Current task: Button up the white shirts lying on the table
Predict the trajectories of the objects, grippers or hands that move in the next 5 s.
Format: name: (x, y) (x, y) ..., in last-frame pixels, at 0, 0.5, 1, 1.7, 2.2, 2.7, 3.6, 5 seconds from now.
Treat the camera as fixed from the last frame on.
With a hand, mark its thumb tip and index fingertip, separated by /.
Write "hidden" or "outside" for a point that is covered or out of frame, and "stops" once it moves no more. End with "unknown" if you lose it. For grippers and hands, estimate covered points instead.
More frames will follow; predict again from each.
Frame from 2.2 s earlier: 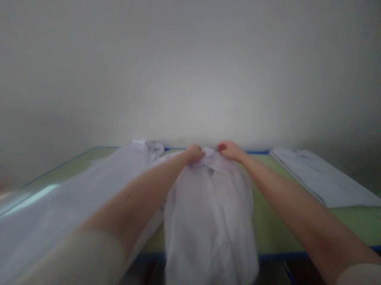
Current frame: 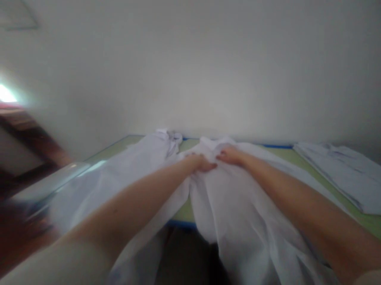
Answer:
white long-sleeved shirt: (235, 202) (216, 196) (223, 192) (223, 191) (224, 191) (226, 194) (224, 195) (223, 192)

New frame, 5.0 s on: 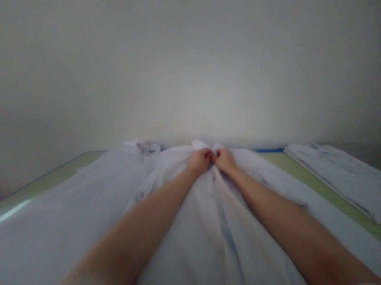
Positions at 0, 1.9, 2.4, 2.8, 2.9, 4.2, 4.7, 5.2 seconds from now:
right hand: (213, 157)/(215, 160) (212, 154)/(211, 153) stops

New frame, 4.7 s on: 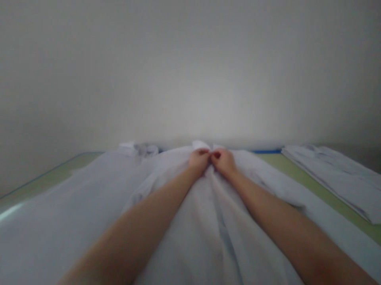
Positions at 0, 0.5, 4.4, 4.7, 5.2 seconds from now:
left hand: (211, 155)/(210, 153) (211, 154)/(210, 151) (208, 170)/(206, 173) (207, 170)/(207, 175) (210, 172)/(210, 174)
right hand: (212, 156)/(211, 157) (212, 156)/(211, 156) (224, 168)/(226, 169) (219, 165)/(222, 172) (214, 173)/(215, 175)

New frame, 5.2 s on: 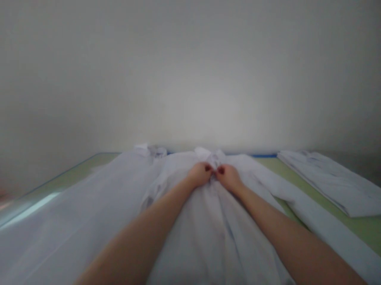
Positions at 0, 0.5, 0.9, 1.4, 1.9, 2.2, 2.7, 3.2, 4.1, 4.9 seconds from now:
right hand: (216, 172)/(217, 175) (214, 173)/(216, 178) (215, 175)/(213, 177) (216, 176)/(214, 175) (218, 173)/(217, 174) (219, 172)/(219, 175) (218, 172)/(218, 174) (218, 172)/(218, 174) (215, 171)/(220, 174) (224, 176)/(224, 173)

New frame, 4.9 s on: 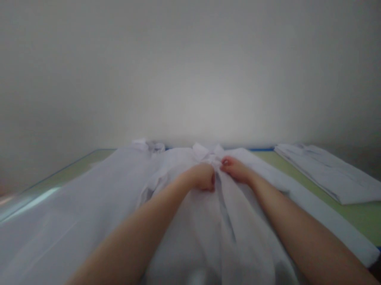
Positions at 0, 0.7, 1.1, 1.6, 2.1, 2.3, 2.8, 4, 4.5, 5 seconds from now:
right hand: (221, 169)/(221, 166) (219, 182)/(221, 176) (219, 176)/(219, 179) (217, 184)/(219, 185) (216, 182)/(219, 186) (218, 185)/(219, 187) (221, 186)/(221, 189) (214, 184)/(214, 185) (217, 185)/(214, 184) (214, 182)/(216, 184)

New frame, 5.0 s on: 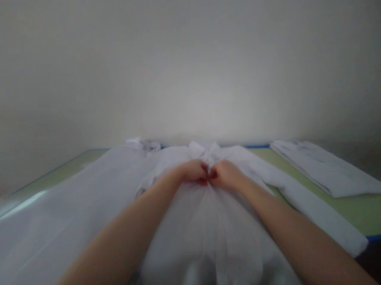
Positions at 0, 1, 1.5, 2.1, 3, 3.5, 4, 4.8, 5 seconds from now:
white long-sleeved shirt: (214, 201) (215, 200) (215, 200) (215, 202) (225, 217) (224, 219) (221, 223) stops
left hand: (207, 181)/(209, 179) (209, 176)/(208, 171) (208, 179)/(210, 176) (207, 181)/(210, 180) (230, 227)/(218, 217) (221, 223)/(214, 227) (218, 229)/(214, 230) (220, 229)/(216, 234) (223, 230)/(221, 232)
right hand: (211, 180)/(212, 181) (217, 178)/(217, 182) (213, 176)/(219, 181) (222, 201)/(223, 197) (245, 216)/(244, 219) (235, 210)/(237, 215) (228, 222)/(230, 227) (228, 225)/(231, 230) (229, 228)/(228, 231)

